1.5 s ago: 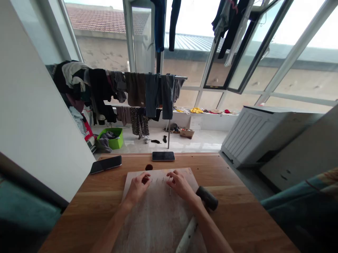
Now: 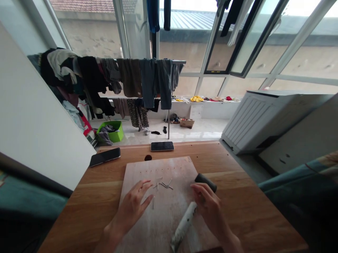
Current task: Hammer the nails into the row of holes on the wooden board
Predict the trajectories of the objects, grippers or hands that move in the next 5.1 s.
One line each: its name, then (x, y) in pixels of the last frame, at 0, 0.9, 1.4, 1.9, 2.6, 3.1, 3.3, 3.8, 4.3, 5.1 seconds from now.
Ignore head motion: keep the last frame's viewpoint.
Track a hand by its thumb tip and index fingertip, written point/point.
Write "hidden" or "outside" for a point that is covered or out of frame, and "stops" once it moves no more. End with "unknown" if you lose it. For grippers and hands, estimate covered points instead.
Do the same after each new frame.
wooden board: (161, 199) (122, 207) (143, 205) (162, 195) stops
black rubber mallet with white handle: (195, 201) (195, 201) (195, 201) (200, 205) (208, 200) (198, 197) (201, 198) stops
metal nail: hidden hidden hidden hidden (183, 177) (182, 169) (184, 170) (184, 168) stops
left hand: (150, 195)/(155, 185) (72, 227)/(68, 220) (106, 230)/(107, 212) (156, 210)/(156, 189) (184, 184)/(188, 179) (181, 175)/(184, 170) (180, 174)/(186, 174) (183, 176)/(185, 172) (179, 173)/(182, 172) (183, 167)/(184, 165)
right hand: (195, 192)/(190, 188) (167, 230)/(164, 214) (186, 222)/(184, 206) (196, 203)/(196, 196) (204, 206)/(208, 193) (201, 208)/(199, 200) (202, 208)/(201, 199) (203, 206)/(201, 200) stops

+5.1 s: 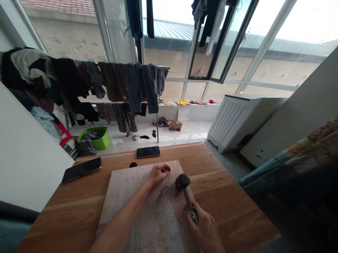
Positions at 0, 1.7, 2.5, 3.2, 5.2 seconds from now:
black rubber mallet with white handle: (190, 203) (187, 195) (187, 195) (185, 196) (184, 201)
left hand: (169, 172)/(171, 171) (170, 175)/(168, 169) (160, 177)/(163, 176) (161, 173)/(164, 174) (163, 179)/(164, 176)
right hand: (188, 211)/(187, 205) (185, 196)/(181, 196) (183, 196)/(180, 194) (182, 197)/(181, 192) (183, 204)/(183, 196)

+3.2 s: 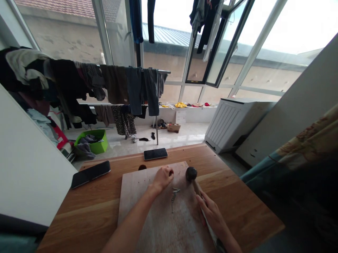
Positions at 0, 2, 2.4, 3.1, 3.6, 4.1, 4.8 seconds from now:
black rubber mallet with white handle: (199, 195) (198, 200) (198, 199) (197, 199) (197, 199) (187, 192) (181, 193)
metal nail: hidden hidden (177, 185) (167, 173) stops
left hand: (172, 174)/(175, 175) (175, 180)/(175, 177) (175, 194)/(177, 192) (167, 173)/(169, 172) (167, 177)/(168, 177) stops
right hand: (197, 196)/(192, 192) (198, 203)/(195, 196) (198, 204)/(194, 195) (197, 205)/(194, 196) (197, 205)/(193, 198) (186, 193)/(183, 199) (180, 196)/(177, 197)

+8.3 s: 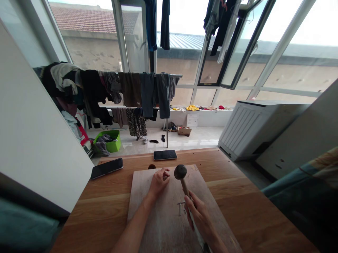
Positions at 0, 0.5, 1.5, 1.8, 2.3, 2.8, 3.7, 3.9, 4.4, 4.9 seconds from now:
black rubber mallet with white handle: (187, 195) (180, 193) (199, 204) (198, 204) (198, 204) (194, 200) (201, 207) stops
metal nail: hidden hidden (187, 202) (183, 193) (163, 176) stops
metal nail: hidden hidden hidden hidden hidden hidden hidden hidden (183, 192) (157, 179)
left hand: (168, 178)/(170, 172) (168, 178)/(171, 171) (185, 207)/(187, 209) (181, 197)/(185, 198) (162, 175)/(164, 174) (163, 178)/(165, 174) (168, 179)/(168, 174) (185, 203)/(184, 196) (181, 201)/(183, 198) (153, 177)/(159, 173)
right hand: (184, 195)/(181, 195) (178, 193)/(176, 195) (198, 209)/(197, 203) (199, 208)/(197, 202) (199, 209)/(198, 203) (193, 202)/(188, 203) (198, 211)/(196, 209) stops

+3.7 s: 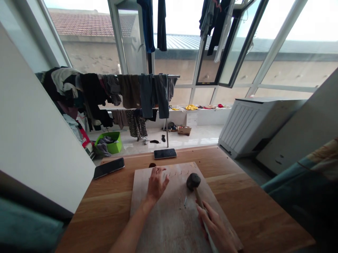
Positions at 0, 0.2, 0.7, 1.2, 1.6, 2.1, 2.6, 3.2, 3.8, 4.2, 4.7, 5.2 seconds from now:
black rubber mallet with white handle: (200, 202) (198, 202) (199, 202) (199, 203) (198, 203) (198, 201) (171, 189) (180, 195) (192, 203) stops
metal nail: hidden hidden (182, 188) (157, 176) stops
metal nail: hidden hidden hidden (175, 197) (175, 197) (175, 197) hidden hidden hidden (176, 197) (151, 174) (153, 176)
left hand: (167, 176)/(167, 172) (184, 198)/(183, 192) (180, 197)/(182, 194) (153, 175)/(159, 172) (158, 176)/(162, 170) (158, 177)/(160, 171) (158, 177)/(160, 172) (160, 178)/(159, 169) (174, 201)/(183, 199) (175, 199)/(173, 202) (152, 175)/(153, 173) (153, 177)/(155, 177)
right hand: (197, 205)/(195, 204) (195, 205)/(194, 205) (196, 206)/(194, 203) (196, 206)/(194, 205) (196, 205)/(194, 205) (194, 203)/(195, 210) (166, 188)/(166, 192) (176, 196)/(175, 198) (187, 205)/(186, 201) stops

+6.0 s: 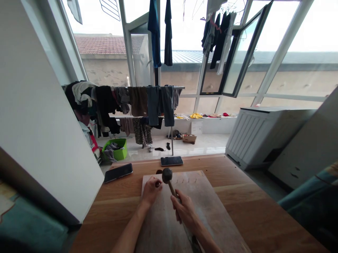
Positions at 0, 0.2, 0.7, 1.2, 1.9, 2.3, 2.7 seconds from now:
black rubber mallet with white handle: (175, 196) (192, 204) (203, 212) (202, 213) (168, 197) (191, 209) (188, 217)
metal nail: (187, 212) (187, 212) (191, 216) (156, 182) stops
left hand: (161, 184)/(162, 185) (162, 184)/(162, 181) (192, 223)/(191, 224) (156, 181)/(157, 181) (156, 184)/(158, 180) (157, 185)/(156, 176) (151, 186)/(150, 180)
right hand: (170, 195)/(171, 198) (187, 204)/(187, 206) (200, 218)/(201, 211) (200, 217)/(199, 212) (163, 197)/(163, 197) (187, 205)/(184, 205) (196, 230)/(193, 221)

